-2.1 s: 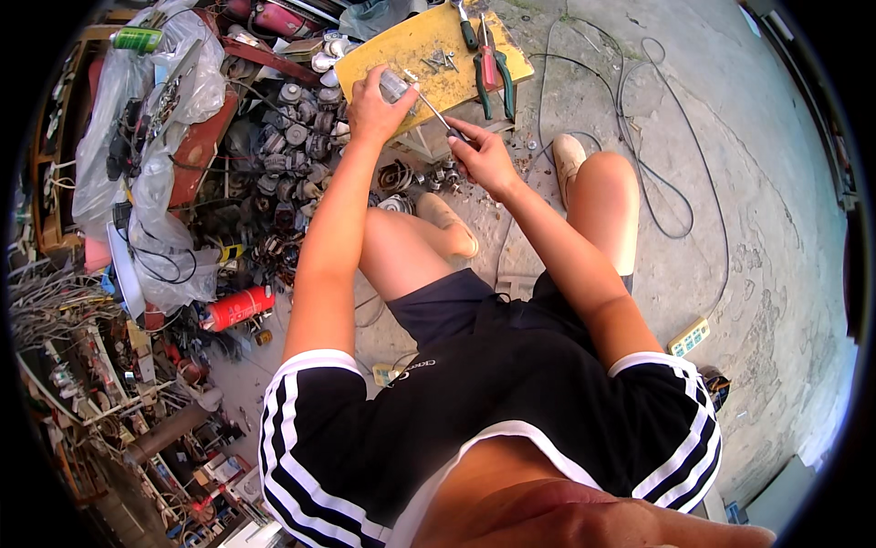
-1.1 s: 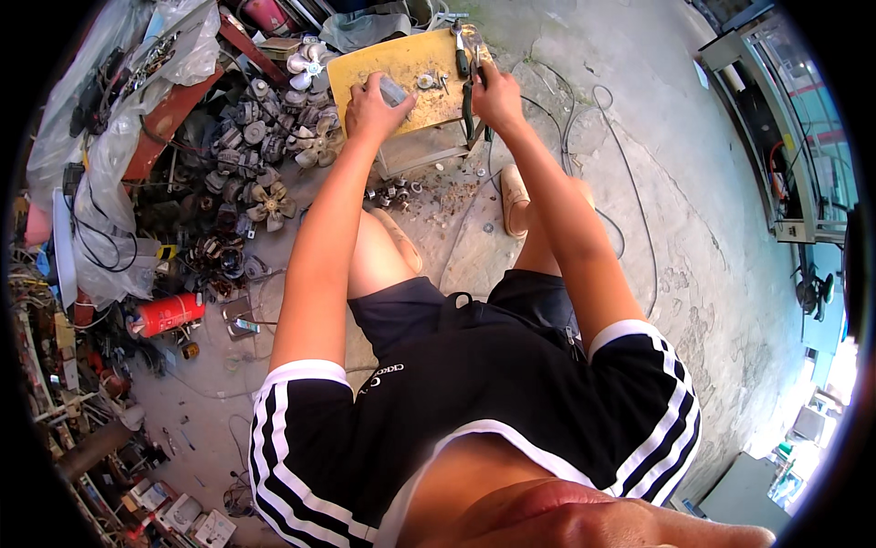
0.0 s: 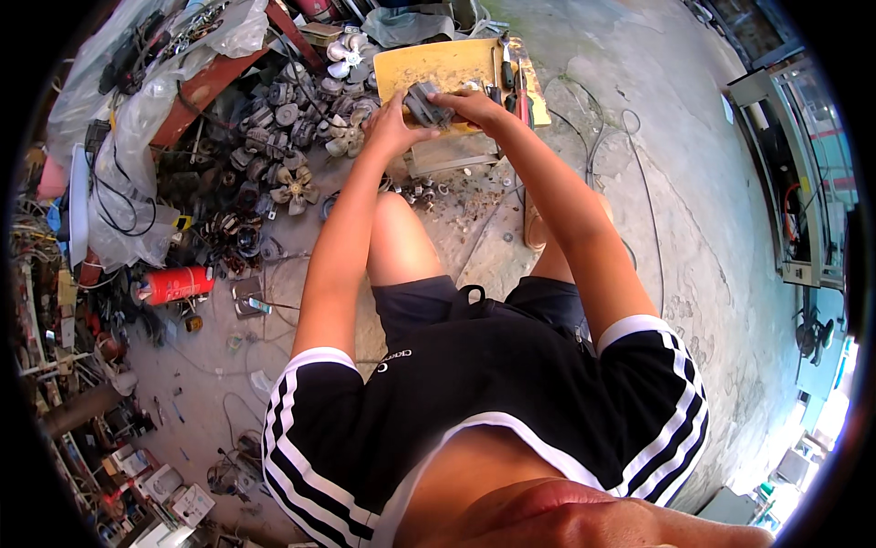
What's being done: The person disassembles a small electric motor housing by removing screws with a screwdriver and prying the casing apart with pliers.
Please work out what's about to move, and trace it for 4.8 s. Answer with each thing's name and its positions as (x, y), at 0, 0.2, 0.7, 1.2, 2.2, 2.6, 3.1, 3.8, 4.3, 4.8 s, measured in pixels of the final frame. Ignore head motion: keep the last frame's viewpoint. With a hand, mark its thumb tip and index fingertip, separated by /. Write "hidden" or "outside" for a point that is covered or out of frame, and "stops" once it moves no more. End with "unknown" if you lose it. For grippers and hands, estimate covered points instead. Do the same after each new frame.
motor stator with copper windings: (426, 105) (426, 109) (467, 157) (475, 178) (468, 177) (460, 184) (435, 176) (401, 188) (381, 191) (386, 188)
motor end cap with rotor: (435, 99) (436, 102) (480, 149) (490, 171) (482, 170) (480, 173) (504, 155) (438, 99) (416, 71) (415, 80)
grey motor end cover with bearing: (416, 111) (417, 115) (454, 162) (463, 181) (456, 183) (447, 189) (414, 186) (383, 202) (364, 206) (369, 207)
left hand: (437, 132)/(402, 85) (430, 136)/(404, 93) (468, 193)/(447, 131) (473, 211)/(455, 150) (478, 208)/(458, 160) (470, 211)/(451, 160) (434, 192)/(432, 157) (387, 211)/(398, 170) (368, 212)/(380, 176) (368, 217)/(379, 169)
right hand: (428, 99)/(445, 110) (431, 101)/(443, 114) (477, 166)/(481, 137) (485, 186)/(475, 167) (485, 202)/(483, 154) (483, 203)/(481, 156) (519, 146)/(497, 147) (427, 97)/(444, 94) (400, 84)/(432, 59) (398, 124)/(406, 106)

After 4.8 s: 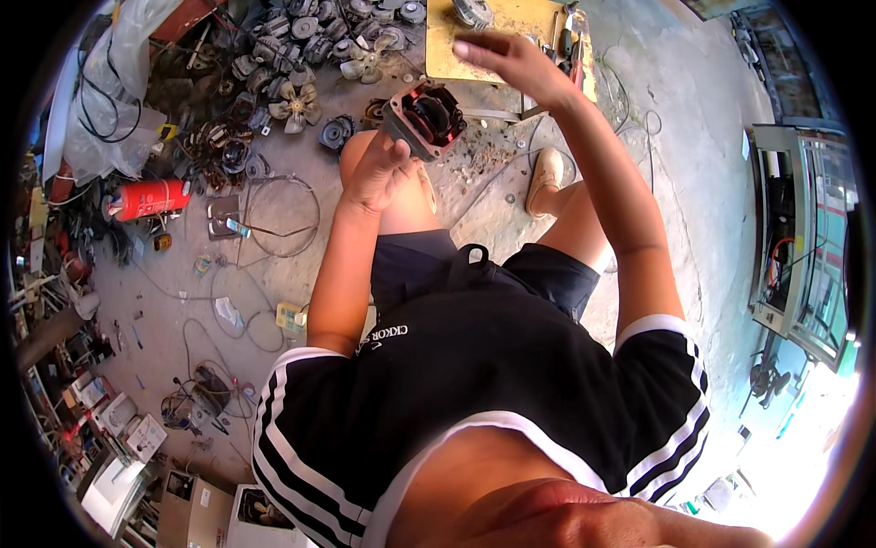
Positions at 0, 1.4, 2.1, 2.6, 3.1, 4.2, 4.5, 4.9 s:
motor stator with copper windings: (426, 118) (505, 151) (530, 150) (549, 144) (531, 126) (532, 131) (542, 128) (542, 117)
grey motor end cover with bearing: (401, 134) (489, 149) (487, 153) (477, 146) (497, 128) (488, 119) (491, 122) (506, 135)
left hand: (404, 145)/(417, 96) (499, 182)/(491, 126) (479, 162)/(490, 123) (441, 136)/(486, 118) (497, 132)/(495, 108) (503, 127)/(490, 108) (505, 124)/(496, 111) (520, 143)/(499, 107)
right hand: (457, 54)/(461, 38) (504, 195)/(500, 134) (536, 177)/(517, 131) (584, 151)/(528, 122) (553, 125)/(522, 118) (538, 116)/(536, 129) (521, 137)/(556, 114) (540, 122)/(561, 100)

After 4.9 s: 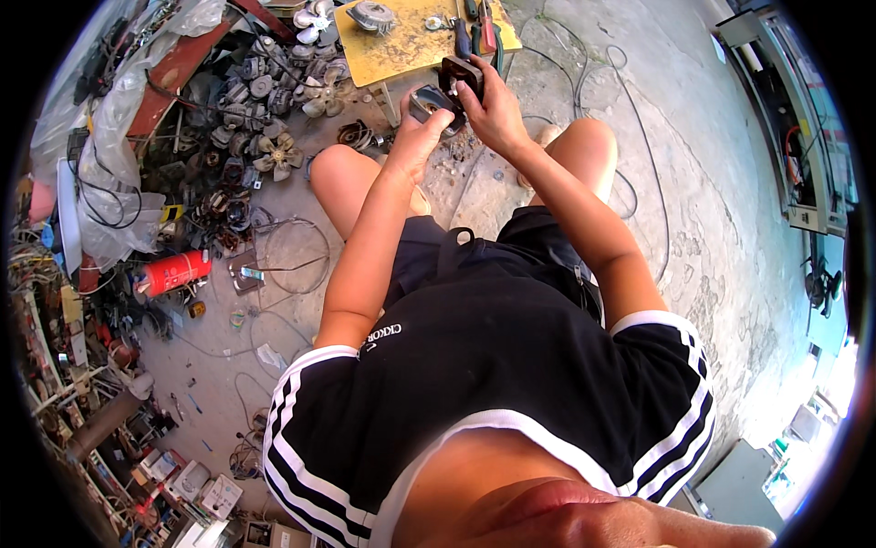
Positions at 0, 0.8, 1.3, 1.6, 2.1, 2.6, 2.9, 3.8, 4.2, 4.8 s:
motor stator with copper windings: (461, 79) (483, 83) (496, 103) (485, 114) (481, 111) (477, 111) (457, 123) (473, 115) (481, 120) (469, 121)
grey motor end cover with bearing: (434, 108) (445, 115) (420, 112) (409, 53) stops
left hand: (450, 111)/(426, 89) (455, 133)/(449, 94) (420, 115)/(429, 109) (404, 52)/(410, 55) (430, 70)/(419, 71) (452, 99)/(458, 102) (464, 103)/(465, 102) (469, 113)/(468, 117) (473, 115)/(471, 116) (450, 97)/(460, 115)
right hand: (459, 84)/(474, 57) (509, 52)/(487, 62) (495, 82)/(495, 85) (481, 108)/(489, 102) (506, 93)/(487, 94) (498, 85)/(479, 104) (454, 106)/(444, 112) (490, 103)/(478, 113) (487, 94)/(482, 99) (476, 107)/(473, 115)

